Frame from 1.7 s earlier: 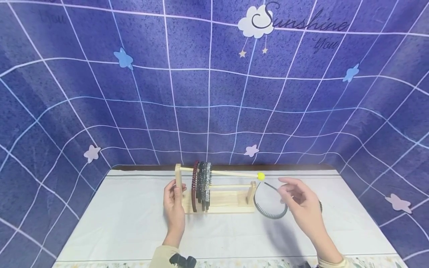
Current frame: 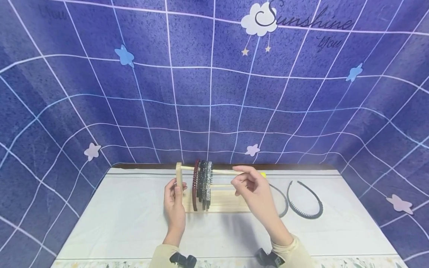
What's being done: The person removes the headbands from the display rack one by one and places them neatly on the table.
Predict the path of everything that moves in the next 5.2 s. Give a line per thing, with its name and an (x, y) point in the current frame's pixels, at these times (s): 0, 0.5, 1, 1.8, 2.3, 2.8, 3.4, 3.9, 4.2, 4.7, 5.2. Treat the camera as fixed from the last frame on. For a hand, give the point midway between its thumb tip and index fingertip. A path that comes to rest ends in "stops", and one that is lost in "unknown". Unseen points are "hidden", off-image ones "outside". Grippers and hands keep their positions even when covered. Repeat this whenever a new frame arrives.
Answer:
silver rhinestone headband: (209, 184) (209, 184) (209, 183) (210, 180) (214, 177) (218, 174) (221, 170) (222, 166) (225, 164) (232, 163) (240, 163)
right hand: (228, 176) (216, 177) (207, 176) (204, 176) (210, 173) (215, 171) (218, 169) (219, 168) (221, 167) (227, 168) (236, 168)

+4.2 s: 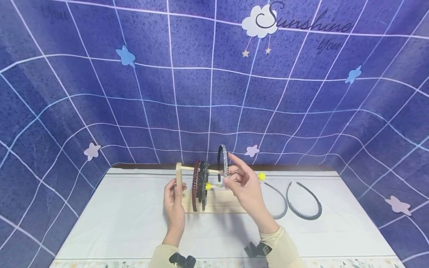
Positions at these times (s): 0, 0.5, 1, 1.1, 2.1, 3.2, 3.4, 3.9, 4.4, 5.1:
silver rhinestone headband: (225, 165) (231, 163) (240, 163) (241, 163) (262, 163) (281, 168) (284, 171) (297, 173) (305, 179) (312, 186)
right hand: (221, 167) (227, 169) (236, 168) (237, 168) (259, 167) (278, 175) (284, 177) (296, 179) (306, 187) (313, 200)

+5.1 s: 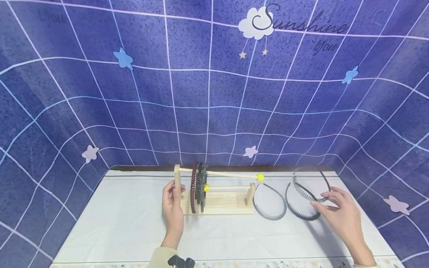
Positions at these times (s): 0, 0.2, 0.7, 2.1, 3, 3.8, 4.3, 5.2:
silver rhinestone headband: (310, 186) (315, 188) (328, 192) (339, 208) stops
right hand: (312, 200) (318, 201) (334, 206) (350, 223) (345, 218) (347, 208) (337, 198) (302, 191)

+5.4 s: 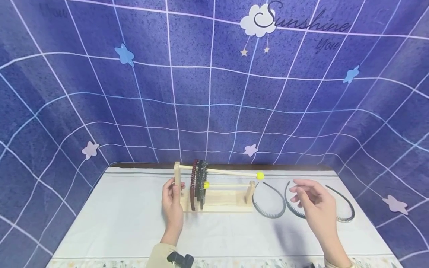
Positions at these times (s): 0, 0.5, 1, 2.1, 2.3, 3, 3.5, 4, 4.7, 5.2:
black toothed headband with dark beads: (202, 183) (202, 183) (202, 183) (202, 183) (202, 183) (203, 183) (208, 184) (217, 181) (228, 172) (238, 165)
right hand: (292, 185) (269, 174) (249, 166) (215, 166) (210, 169) (198, 174) (201, 172) (211, 168) (226, 161) (237, 157)

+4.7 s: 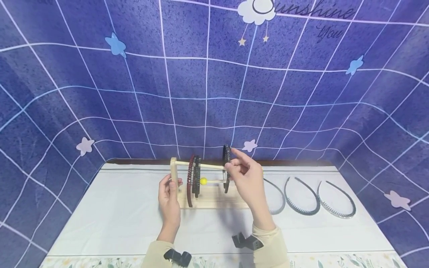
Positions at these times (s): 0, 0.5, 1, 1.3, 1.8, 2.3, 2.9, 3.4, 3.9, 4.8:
black toothed headband with dark beads: (227, 168) (237, 161) (246, 155) (253, 153) (260, 152) (270, 153) (275, 151) (277, 152) (278, 154) (282, 183)
right hand: (224, 157) (235, 153) (246, 151) (250, 153) (257, 155) (266, 157) (276, 160) (279, 164) (280, 170) (289, 199)

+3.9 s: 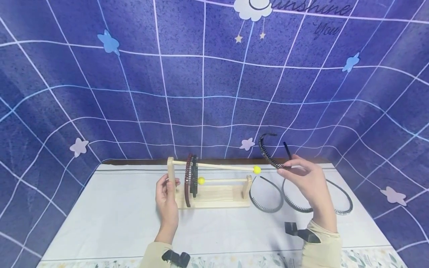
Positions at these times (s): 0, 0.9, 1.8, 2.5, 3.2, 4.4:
black toothed headband with dark beads: (276, 153) (280, 181) (278, 218) (279, 241) stops
right hand: (278, 168) (287, 197) (292, 235) (293, 258) (294, 264) (281, 237)

